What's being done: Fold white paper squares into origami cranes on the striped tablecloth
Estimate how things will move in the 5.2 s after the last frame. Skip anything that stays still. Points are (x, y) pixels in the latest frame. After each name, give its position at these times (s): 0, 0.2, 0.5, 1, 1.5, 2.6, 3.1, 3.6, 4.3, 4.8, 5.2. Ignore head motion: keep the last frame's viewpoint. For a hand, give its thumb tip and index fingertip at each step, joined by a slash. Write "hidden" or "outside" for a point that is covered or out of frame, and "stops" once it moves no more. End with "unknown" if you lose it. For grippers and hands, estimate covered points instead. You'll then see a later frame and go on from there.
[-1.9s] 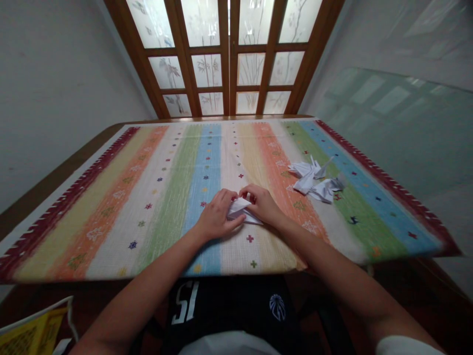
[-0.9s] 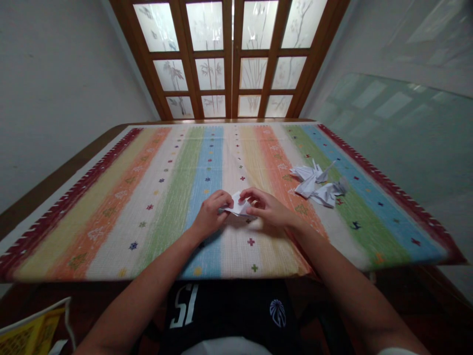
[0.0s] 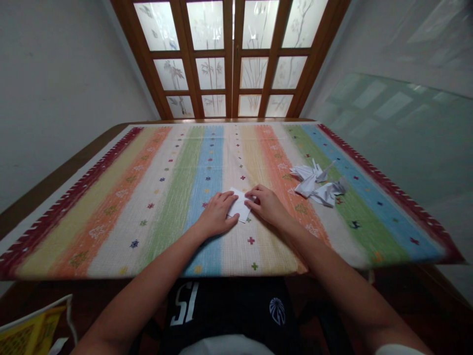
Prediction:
left hand: (237, 215)/(239, 199) (240, 219)/(240, 200) (238, 220)/(241, 199) (241, 221)/(241, 191) (244, 223)/(238, 188) (232, 207)/(238, 188) (233, 213)/(240, 189) (232, 208)/(239, 194) (230, 205)/(235, 198) (239, 207)/(240, 195) (233, 211)/(238, 196)
right hand: (246, 201)/(243, 199) (249, 199)/(246, 197) (251, 199)/(247, 198) (247, 191)/(248, 186) (239, 201)/(237, 202) (236, 216)/(238, 201) (242, 201)/(243, 190) (243, 202)/(245, 201) (237, 210)/(242, 210) (238, 208)/(235, 200) (242, 204)/(233, 194)

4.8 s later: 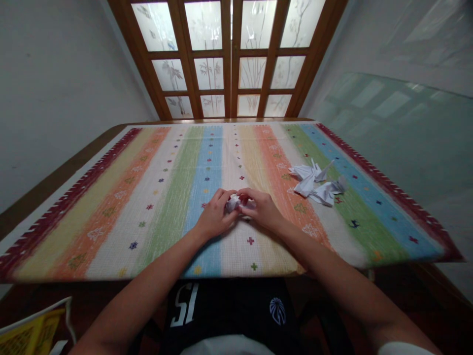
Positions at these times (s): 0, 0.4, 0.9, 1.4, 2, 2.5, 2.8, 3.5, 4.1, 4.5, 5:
white folded origami paper: (234, 204) (238, 204) (241, 211) (242, 211) (240, 210) (241, 211) (242, 211) (246, 211) (248, 211) (245, 207) (242, 207)
left hand: (238, 208)/(239, 195) (232, 211)/(237, 196) (229, 212)/(234, 209) (237, 216)/(238, 215) (242, 220)/(240, 210) (240, 216)/(240, 210) (233, 209)/(237, 203) (237, 212)/(243, 206) (242, 216)/(246, 210) (238, 215)/(241, 215) (234, 213)/(236, 207)
right hand: (237, 208)/(235, 200) (241, 204)/(232, 194) (248, 202)/(243, 204) (243, 209)/(243, 209) (244, 205)/(249, 196) (244, 206)/(243, 197) (243, 209)/(246, 202) (247, 204)/(252, 205) (254, 195)/(251, 203) (252, 207)/(253, 207) (252, 205)/(248, 207)

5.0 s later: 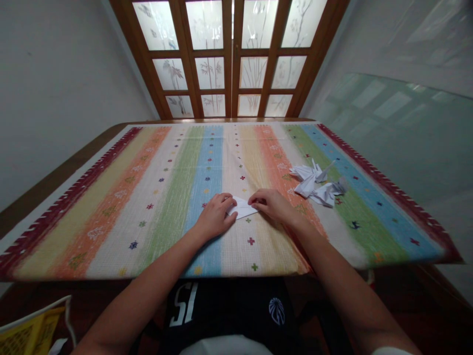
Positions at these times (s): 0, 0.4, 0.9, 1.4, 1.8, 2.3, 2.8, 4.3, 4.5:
white folded origami paper: (242, 207) (238, 207) (236, 216) (237, 212) (237, 212) (232, 201) (233, 204) (238, 200) (242, 203)
left hand: (234, 213)/(236, 207) (226, 209)/(234, 203) (224, 218)/(237, 211) (228, 206)/(231, 199) (231, 206)/(235, 208) (231, 196)/(232, 195) (228, 197)/(235, 197) (235, 212)/(236, 203) (233, 214)/(240, 209)
right hand: (252, 206)/(248, 207) (244, 221)/(240, 213) (244, 218)/(240, 215) (243, 203)/(241, 202) (240, 209)/(244, 205) (244, 210)/(232, 202) (239, 212)/(238, 204) (245, 200)/(242, 202) (247, 203)/(244, 205)

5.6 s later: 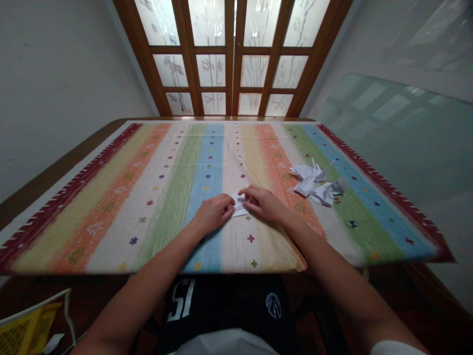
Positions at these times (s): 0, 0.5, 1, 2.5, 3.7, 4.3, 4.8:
right hand: (244, 203)/(237, 198) (243, 205)/(233, 205) (245, 205)/(238, 207) (245, 207)/(240, 191) (241, 225)/(242, 218) (243, 210)/(234, 201) (241, 211)/(236, 211)

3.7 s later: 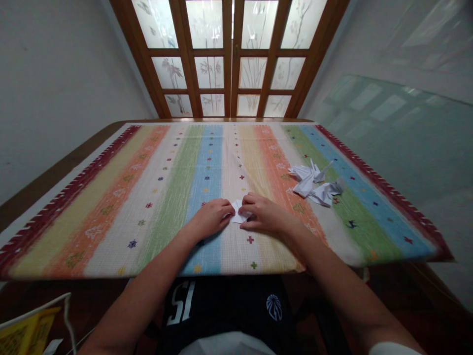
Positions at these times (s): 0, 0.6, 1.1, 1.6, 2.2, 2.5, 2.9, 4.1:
white folded origami paper: (237, 210) (237, 209) (235, 209) (237, 211) (238, 211) (239, 211) (238, 209) (240, 196)
left hand: (230, 216)/(233, 218) (230, 214)/(233, 216) (228, 214)/(228, 217) (229, 215)/(232, 219) (237, 218)/(234, 217) (237, 215)/(239, 215) (232, 208)/(236, 210) (234, 200)/(231, 196)
right hand: (240, 226)/(241, 219) (242, 211)/(234, 202) (240, 212)/(236, 213) (240, 215)/(239, 217) (240, 212)/(240, 213) (240, 211)/(237, 210) (239, 203)/(234, 205) (242, 209)/(236, 196)

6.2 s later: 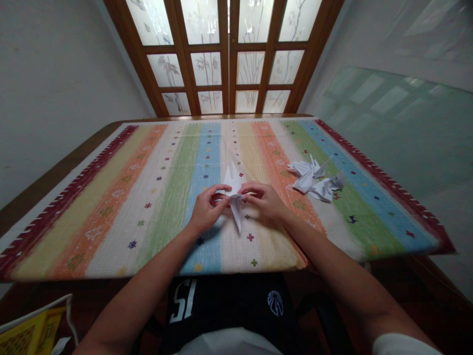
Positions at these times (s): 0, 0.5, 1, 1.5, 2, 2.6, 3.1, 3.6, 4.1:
white folded origami paper: (234, 196) (236, 198) (239, 194) (230, 194) (232, 197) (234, 193) (224, 185) (227, 188) (228, 186)
left hand: (231, 197)/(231, 191) (236, 198)/(232, 195) (238, 199)/(237, 198) (232, 192)/(226, 198) (230, 194)/(223, 180) (229, 204)/(236, 200) (226, 190)/(226, 191) stops
right hand: (240, 198)/(237, 196) (236, 198)/(242, 196) (236, 196)/(250, 191) (244, 201)/(233, 198) (235, 203)/(234, 200) (237, 206)/(236, 205) (228, 193)/(229, 187) (230, 194)/(232, 189) (227, 193)/(229, 182)

